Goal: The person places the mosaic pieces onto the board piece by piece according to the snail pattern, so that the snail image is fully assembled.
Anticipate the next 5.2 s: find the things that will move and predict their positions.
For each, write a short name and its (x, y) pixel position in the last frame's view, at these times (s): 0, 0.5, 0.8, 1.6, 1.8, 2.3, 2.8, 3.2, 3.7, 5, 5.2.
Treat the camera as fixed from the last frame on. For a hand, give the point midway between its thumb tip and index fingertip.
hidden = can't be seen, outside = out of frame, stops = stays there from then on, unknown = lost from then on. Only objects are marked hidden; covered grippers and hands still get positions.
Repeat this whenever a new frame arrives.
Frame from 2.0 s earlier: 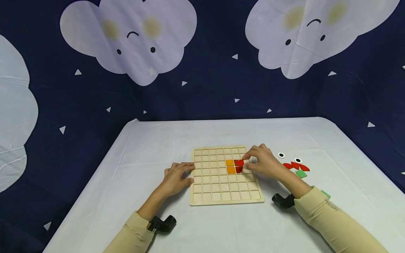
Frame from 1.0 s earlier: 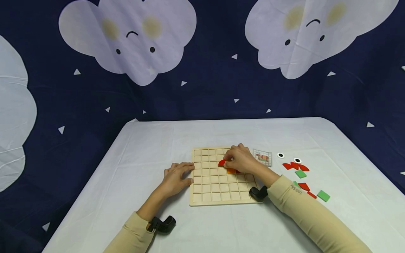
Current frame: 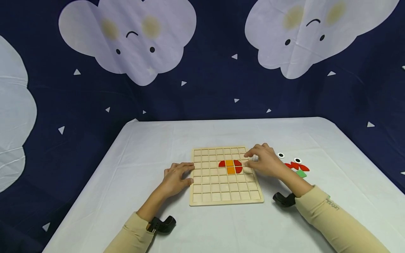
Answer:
red quarter-circle tile: (288, 165) (288, 165) (287, 165) (287, 169) (287, 169) (283, 169) (278, 170) (278, 170) (263, 168) (222, 170) (222, 170)
right hand: (246, 161) (279, 165) (286, 167) (287, 169) (292, 171) (286, 171) (280, 172) (282, 172) (267, 169) (223, 172) (224, 173)

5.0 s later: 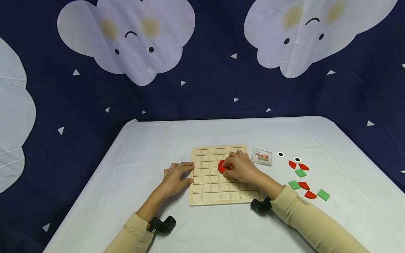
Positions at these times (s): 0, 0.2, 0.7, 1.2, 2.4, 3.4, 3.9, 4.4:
green square tile: (294, 185) (294, 185) (294, 185) hidden (294, 184) (281, 183) (251, 179) (235, 176)
right hand: (223, 172) (224, 172) (224, 171) (249, 165) (292, 187) (281, 184) (252, 180) (234, 178)

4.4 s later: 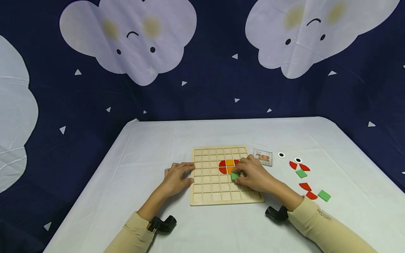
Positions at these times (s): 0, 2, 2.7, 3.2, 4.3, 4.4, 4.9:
red quarter-circle tile: (304, 167) (304, 167) (304, 167) (304, 166) (252, 172) (248, 173) (241, 175)
right hand: (234, 178) (298, 167) (308, 168) (304, 168) (252, 175) (248, 175) (241, 177)

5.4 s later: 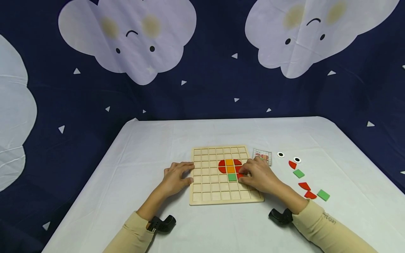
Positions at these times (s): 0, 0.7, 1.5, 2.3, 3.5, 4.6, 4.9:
green square tile: (299, 174) (299, 174) (298, 173) (297, 174) (231, 176) (223, 177) (224, 178)
right hand: (240, 178) (260, 169) (299, 173) (297, 176) (230, 178) (222, 179) (225, 178)

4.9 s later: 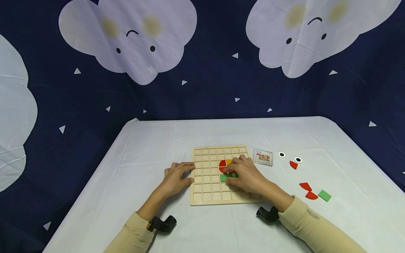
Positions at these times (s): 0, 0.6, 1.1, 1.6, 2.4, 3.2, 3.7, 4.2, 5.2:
red quarter-circle tile: (294, 164) (294, 164) (294, 164) (294, 164) (293, 165) (247, 170) (219, 176) (215, 177) (216, 178)
right hand: (226, 178) (264, 168) (289, 165) (298, 167) (297, 167) (251, 172) (223, 179) (218, 181) (262, 174)

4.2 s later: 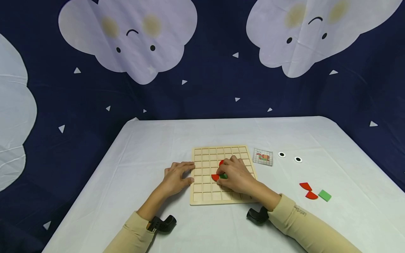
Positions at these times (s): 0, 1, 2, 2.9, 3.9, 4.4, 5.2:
green square tile: (325, 195) (325, 195) (324, 195) (324, 192) (246, 172) (221, 170) (214, 170)
right hand: (218, 180) (262, 174) (324, 193) (324, 194) (247, 173) (220, 170) (213, 171)

